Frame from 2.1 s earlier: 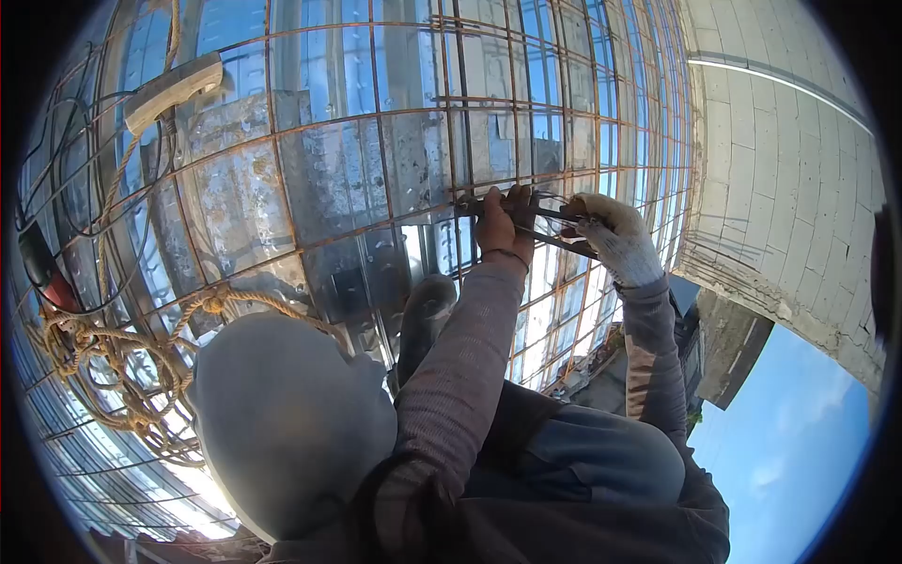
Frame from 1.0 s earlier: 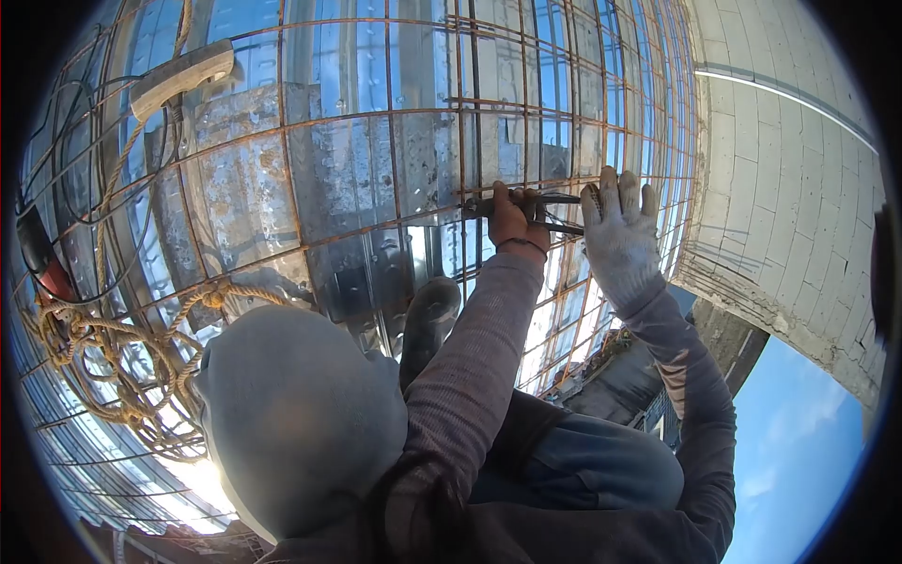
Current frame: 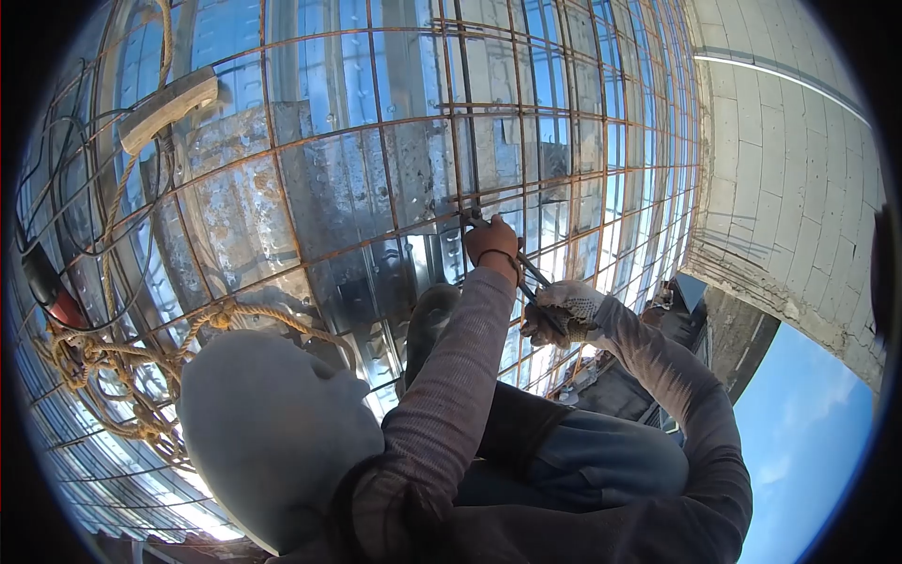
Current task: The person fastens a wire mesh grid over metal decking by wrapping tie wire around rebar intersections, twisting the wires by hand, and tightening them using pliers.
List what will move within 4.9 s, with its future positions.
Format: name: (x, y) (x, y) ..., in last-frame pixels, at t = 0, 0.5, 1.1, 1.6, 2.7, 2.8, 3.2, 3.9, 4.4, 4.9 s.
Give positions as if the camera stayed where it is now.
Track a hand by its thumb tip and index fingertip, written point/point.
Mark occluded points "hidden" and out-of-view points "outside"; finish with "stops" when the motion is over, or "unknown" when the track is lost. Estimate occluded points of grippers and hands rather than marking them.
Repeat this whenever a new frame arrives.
long-handled steel pliers: (516, 262) (524, 249) (524, 266) (527, 290) (493, 326) (504, 316) (548, 273) (520, 301) (576, 284) (574, 289)
thin tie wire: hidden hidden hidden hidden (564, 214) (524, 191) (588, 197) (568, 229) (609, 244) (615, 232)
left hand: (496, 218)/(500, 226) (500, 210)/(508, 215) (507, 222)/(525, 227) (521, 249)/(513, 264) (605, 145)/(612, 157) (572, 92)/(581, 106) (560, 102)/(573, 118) (623, 162)/(626, 180) (634, 181)/(632, 181) (616, 199)/(606, 190)
right hand: (540, 291)/(536, 317) (556, 248)/(566, 297) (556, 299)/(546, 298) (523, 357)/(514, 335) (506, 376)/(493, 330) (509, 373)/(501, 328) (527, 351)/(540, 293) (523, 367)/(511, 320) (575, 363)/(553, 293) (564, 374)/(556, 304)

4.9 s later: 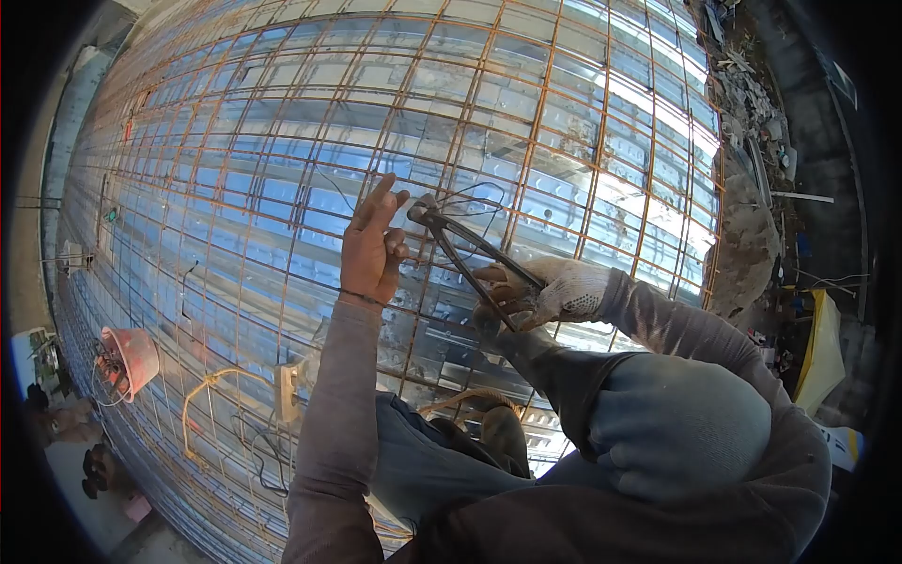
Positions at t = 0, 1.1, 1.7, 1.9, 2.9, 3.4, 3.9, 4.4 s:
long-handled steel pliers: (469, 255) (476, 273) (471, 277) (471, 311) (460, 205) (396, 278) stops
thin tie wire: (423, 195) (428, 210) (400, 237) (402, 238) (307, 219) (279, 202) (430, 241) (455, 217)
left hand: (380, 198)/(390, 184) (423, 229)/(424, 232) (378, 256)/(385, 246) (391, 248)/(400, 242) (296, 232)/(301, 225) (267, 230)/(278, 221) (429, 237)/(442, 239) (418, 244)/(425, 246)
right hand: (533, 321)/(485, 271) (535, 321)/(509, 310) (524, 320)/(508, 320) (542, 336)/(519, 338) (531, 315)/(486, 299) (459, 353)/(458, 333) (457, 248)/(453, 247) (486, 210)/(495, 206)

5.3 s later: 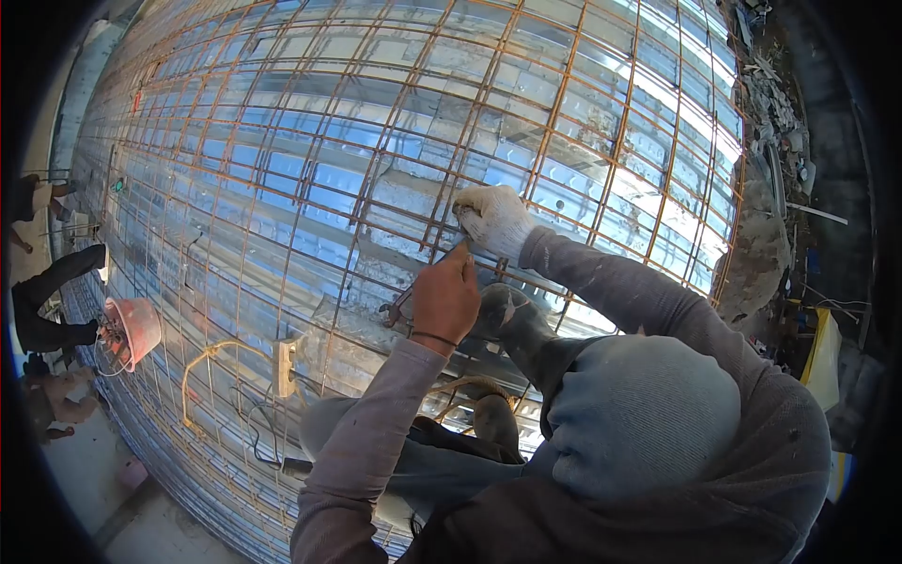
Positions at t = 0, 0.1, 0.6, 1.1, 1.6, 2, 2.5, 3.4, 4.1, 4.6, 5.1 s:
thin tie wire: (467, 240) (466, 238) (460, 212) (503, 224) (506, 235) (462, 198) (432, 202) (447, 162) (509, 166) (495, 169) (551, 195)
left hand: (470, 256)/(464, 244) (470, 255)/(463, 242) (448, 233)/(459, 224) (529, 261)/(532, 245) (519, 258)/(519, 244) (435, 242)/(444, 224) (404, 245)/(417, 228) (438, 161)/(450, 146) (497, 151)/(507, 157) (537, 185)/(527, 167) (541, 200)/(541, 190)
right hand: (464, 214)/(456, 209) (462, 209)/(454, 203) (476, 201)/(477, 211) (478, 192)/(475, 185) (486, 192)/(485, 189) (480, 162)/(484, 160) (470, 170)/(468, 162) (450, 175)/(446, 168) (430, 114)/(423, 107) (484, 130)/(486, 126) (447, 194)/(444, 187)

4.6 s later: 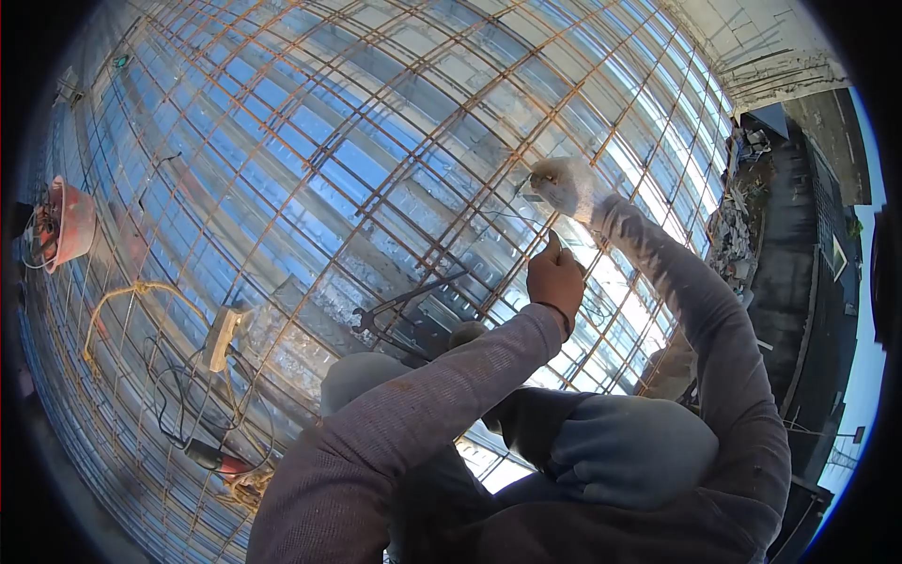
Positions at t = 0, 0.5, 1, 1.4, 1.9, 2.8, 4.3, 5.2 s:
long-handled steel pliers: (409, 298) (409, 298) (409, 298) (409, 298) (409, 298) (429, 194) (507, 195) (529, 213)
thin tie wire: (533, 223) (566, 261) (534, 245) (534, 248) (525, 267) hidden hidden hidden
left hand: (568, 250)/(557, 231) (559, 263)/(557, 254) (561, 275)/(546, 253) (557, 277)/(544, 258) (546, 304)/(536, 285) (578, 313)/(542, 276) (606, 289)/(562, 257) (483, 186)/(505, 195)
right hand: (539, 186)/(538, 183) (468, 225)/(466, 218) (488, 213)/(489, 208) (482, 204)/(471, 200) (429, 257)/(420, 240) (458, 203)/(454, 189) (533, 190)/(533, 183) (539, 239)/(549, 238)

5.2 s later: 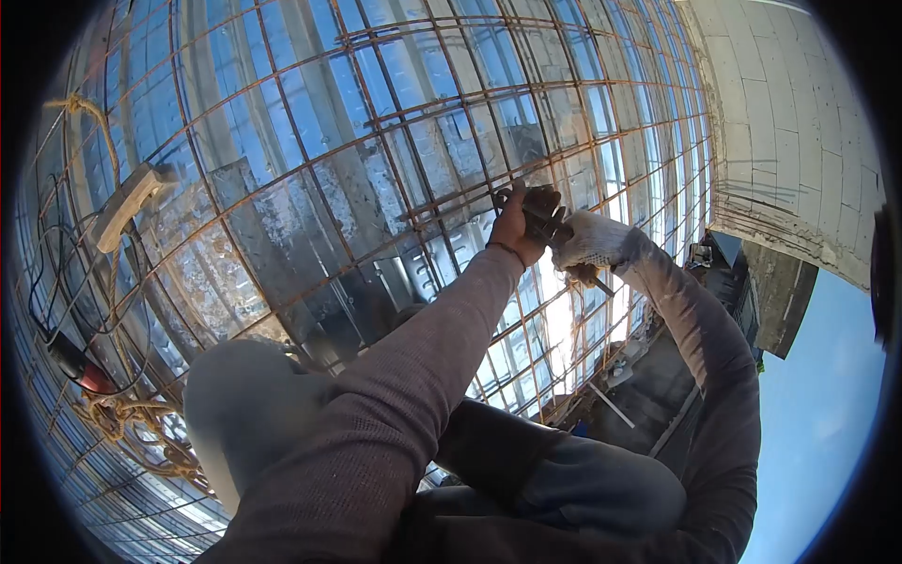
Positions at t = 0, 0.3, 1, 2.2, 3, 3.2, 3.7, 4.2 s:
long-handled steel pliers: (547, 226) (553, 195) (558, 199) (547, 227) (565, 201) (561, 197) (565, 210) (624, 248)
left hand: (519, 174)/(535, 195) (520, 168)/(528, 178) (527, 171)/(540, 177) (541, 194)/(541, 211) (532, 175)/(550, 181) (529, 172)/(544, 177) (531, 177)/(545, 181) (607, 212)/(611, 215)
right hand: (559, 259)/(567, 263) (592, 205)/(592, 173) (596, 224)/(609, 194) (573, 279)/(586, 286) (595, 208)/(609, 227) (598, 221)/(595, 181) (580, 248)/(607, 220) (592, 301)/(584, 307)

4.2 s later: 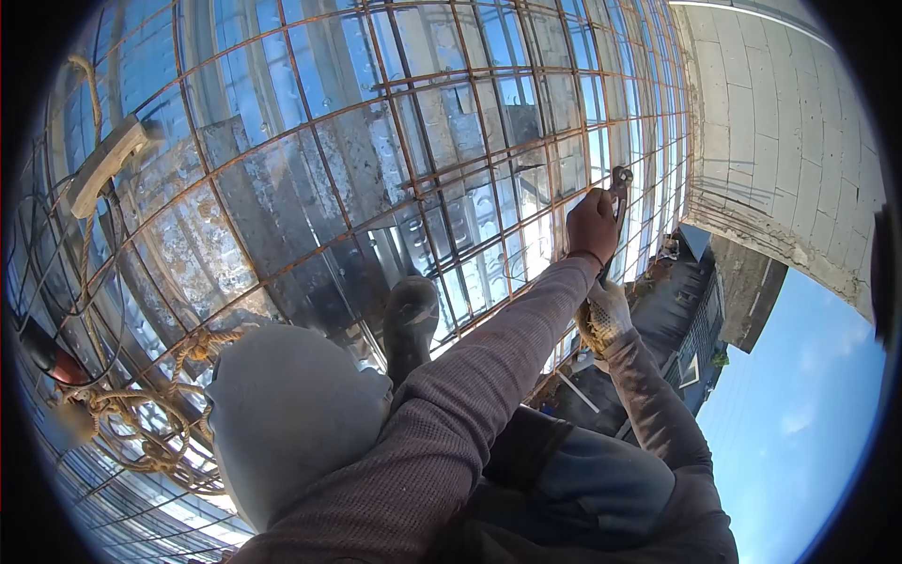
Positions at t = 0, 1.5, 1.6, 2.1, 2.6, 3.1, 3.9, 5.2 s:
long-handled steel pliers: (613, 230) (553, 265) stops
thin tie wire: hidden (506, 240) (496, 239) (501, 241) (501, 240) (506, 244) (479, 238) hidden
left hand: (606, 193)/(607, 197) (490, 223)/(488, 222) (478, 223)/(479, 225) (491, 235)/(489, 232) (487, 220)/(482, 228) (487, 246)/(479, 249) (454, 263)/(443, 268) (600, 343)/(585, 343)
right hand: (586, 277)/(577, 283) (522, 271)/(522, 262) (514, 262)/(511, 250) (517, 249)/(507, 245) (524, 260)/(529, 253) (529, 258)/(526, 254) (527, 256)/(520, 254) (539, 287)/(541, 272)

